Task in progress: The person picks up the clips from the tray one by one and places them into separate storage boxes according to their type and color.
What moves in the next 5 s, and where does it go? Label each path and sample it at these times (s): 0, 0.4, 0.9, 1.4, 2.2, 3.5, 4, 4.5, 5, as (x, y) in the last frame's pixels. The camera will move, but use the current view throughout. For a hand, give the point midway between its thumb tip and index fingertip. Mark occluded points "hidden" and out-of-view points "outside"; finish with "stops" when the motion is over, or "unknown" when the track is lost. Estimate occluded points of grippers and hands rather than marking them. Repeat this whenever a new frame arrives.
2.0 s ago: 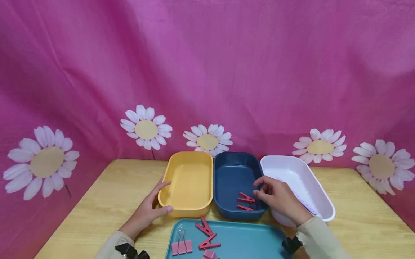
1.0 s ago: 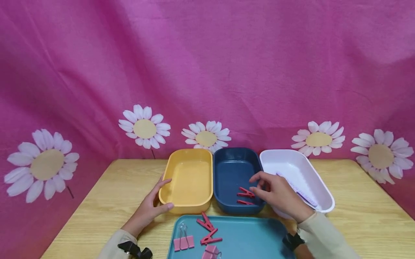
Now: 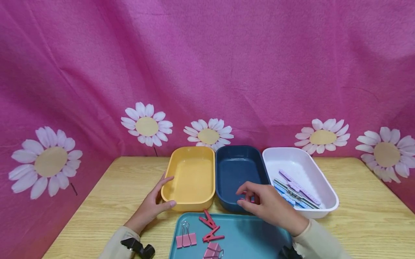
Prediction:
right hand: (238, 197) (233, 204) (228, 212) (224, 219) (220, 226) (221, 231) stops

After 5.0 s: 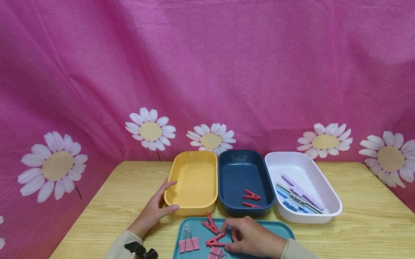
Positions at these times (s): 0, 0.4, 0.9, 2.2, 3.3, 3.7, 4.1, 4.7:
red clothespin: (215, 242) (216, 239) (217, 232) (220, 225) (235, 200) (241, 194) (245, 188) (247, 187)
right hand: (224, 236) (225, 233) (226, 228) (230, 221) (242, 200) (247, 195) (252, 190) (254, 188)

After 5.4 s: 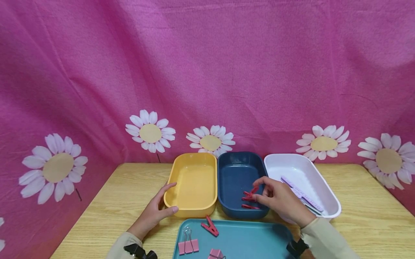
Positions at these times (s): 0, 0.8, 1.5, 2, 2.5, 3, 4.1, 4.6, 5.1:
red clothespin: (250, 194) (253, 203) stops
right hand: (253, 190) (253, 189) (253, 190) (253, 189) (253, 190) (254, 190) (245, 197) (239, 208) (234, 223)

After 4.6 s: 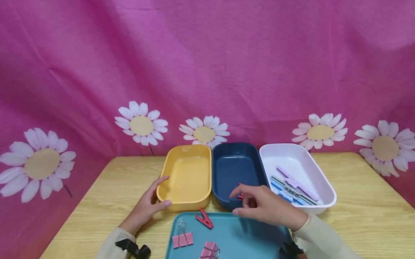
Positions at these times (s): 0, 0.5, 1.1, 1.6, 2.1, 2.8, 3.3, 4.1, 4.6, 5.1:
right hand: (233, 202) (227, 216) (223, 233) (221, 248) (219, 254) (220, 258) (216, 258) (216, 257) (219, 258) (219, 253)

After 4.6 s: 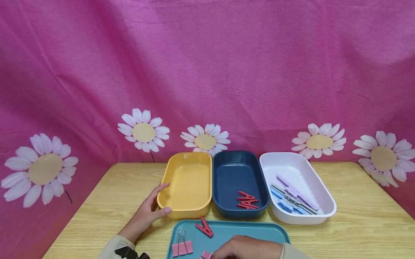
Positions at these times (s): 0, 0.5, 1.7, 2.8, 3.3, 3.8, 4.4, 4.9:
red clothespin: hidden hidden (215, 251) (216, 228) (221, 216) (228, 205) (234, 199) (238, 196)
right hand: outside outside (221, 241) (225, 220) (230, 211) (236, 201) (241, 196) (244, 194)

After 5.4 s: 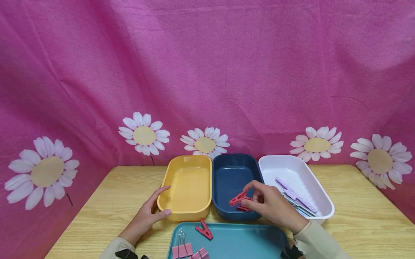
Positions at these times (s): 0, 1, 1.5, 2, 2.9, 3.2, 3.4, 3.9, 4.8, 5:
red clothespin: (239, 199) (244, 198) (241, 197) (236, 198) (236, 199) (236, 199) (227, 205) stops
right hand: (243, 195) (243, 194) (240, 191) (235, 188) stops

